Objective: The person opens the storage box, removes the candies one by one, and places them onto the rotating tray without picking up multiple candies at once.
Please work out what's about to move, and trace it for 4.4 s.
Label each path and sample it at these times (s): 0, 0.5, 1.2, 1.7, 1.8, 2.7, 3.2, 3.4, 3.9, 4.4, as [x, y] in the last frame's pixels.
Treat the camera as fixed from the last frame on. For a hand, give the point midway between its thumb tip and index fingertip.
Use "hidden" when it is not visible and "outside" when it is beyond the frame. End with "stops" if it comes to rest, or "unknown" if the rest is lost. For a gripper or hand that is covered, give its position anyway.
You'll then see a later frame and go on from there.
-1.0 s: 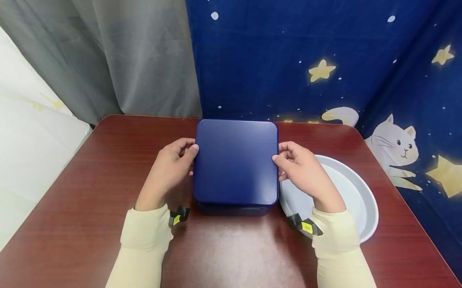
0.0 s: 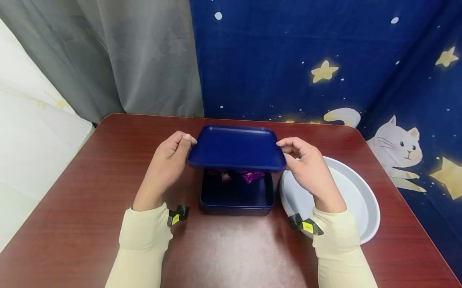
dark blue square lid: [237, 149] [241, 151] [239, 158] [238, 160] [237, 159] [173, 158] [142, 170] [140, 174] [144, 184] [149, 187]
left hand: [188, 140] [197, 144] [199, 147] [195, 148] [195, 149] [132, 149] [103, 161] [101, 166] [110, 175] [116, 172]
right hand: [275, 150] [276, 144] [273, 150] [272, 151] [272, 152] [208, 147] [173, 159] [166, 165] [156, 185] [159, 185]

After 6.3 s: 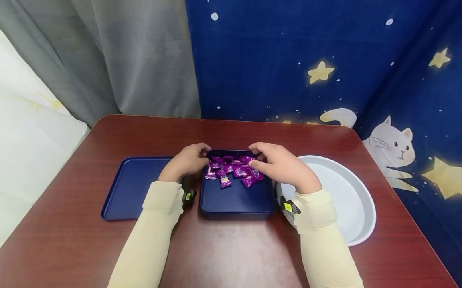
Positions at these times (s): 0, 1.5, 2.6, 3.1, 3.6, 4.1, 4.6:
dark blue square storage box: [238, 185] [240, 198] stops
purple wrapped candy: hidden hidden hidden hidden hidden [237, 188] [239, 179]
left hand: [205, 155] [211, 164] stops
right hand: [246, 157] [236, 185] [238, 189] [240, 194] [241, 192] [236, 187] [234, 180]

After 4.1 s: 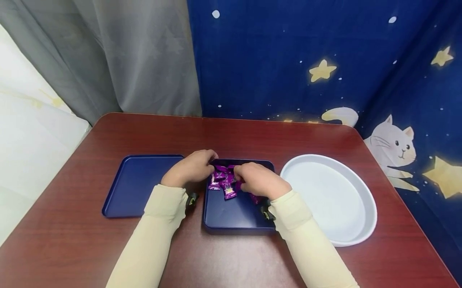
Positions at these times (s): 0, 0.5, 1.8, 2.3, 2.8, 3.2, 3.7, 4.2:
purple wrapped candy: [238, 186] [239, 177] [269, 165] [298, 166] [302, 172] [303, 178] [304, 179] [305, 182]
right hand: [236, 185] [234, 178] [265, 163] [294, 164] [298, 172] [301, 177] [300, 177] [297, 172]

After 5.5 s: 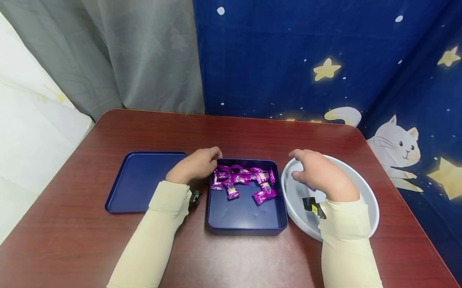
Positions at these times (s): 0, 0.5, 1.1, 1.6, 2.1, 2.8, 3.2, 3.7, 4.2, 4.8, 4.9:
purple wrapped candy: [261, 197] [261, 197] [261, 197] hidden hidden [254, 195] [250, 194] [248, 192] [246, 185] [250, 180] [251, 179]
right hand: [287, 167] [268, 172] [251, 184] [249, 194] [251, 195] [249, 194] [246, 195] [243, 192] [241, 187] [245, 181] [246, 180]

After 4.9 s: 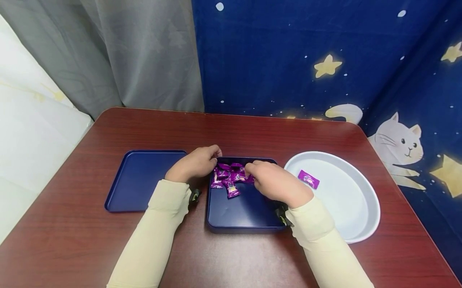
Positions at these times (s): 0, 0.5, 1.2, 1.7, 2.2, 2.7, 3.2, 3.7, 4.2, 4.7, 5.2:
purple wrapped candy: [251, 178] [252, 175] [274, 164] [302, 160] [306, 165] [304, 170] [302, 174] [301, 177] [295, 178] stops
right hand: [246, 178] [247, 176] [271, 162] [297, 159] [302, 164] [301, 169] [300, 170] [299, 170] [299, 167] [299, 163] [295, 162]

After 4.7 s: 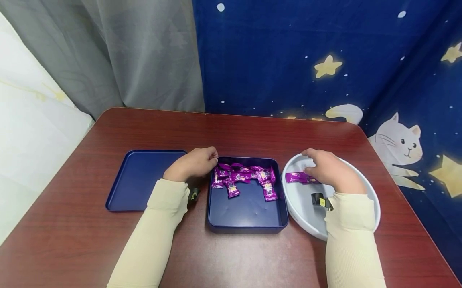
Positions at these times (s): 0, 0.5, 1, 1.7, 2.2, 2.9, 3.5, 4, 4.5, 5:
right hand: [299, 163] [295, 162] [278, 164] [253, 169] [246, 173] [246, 176] [246, 177] [247, 176] [247, 171] [246, 170]

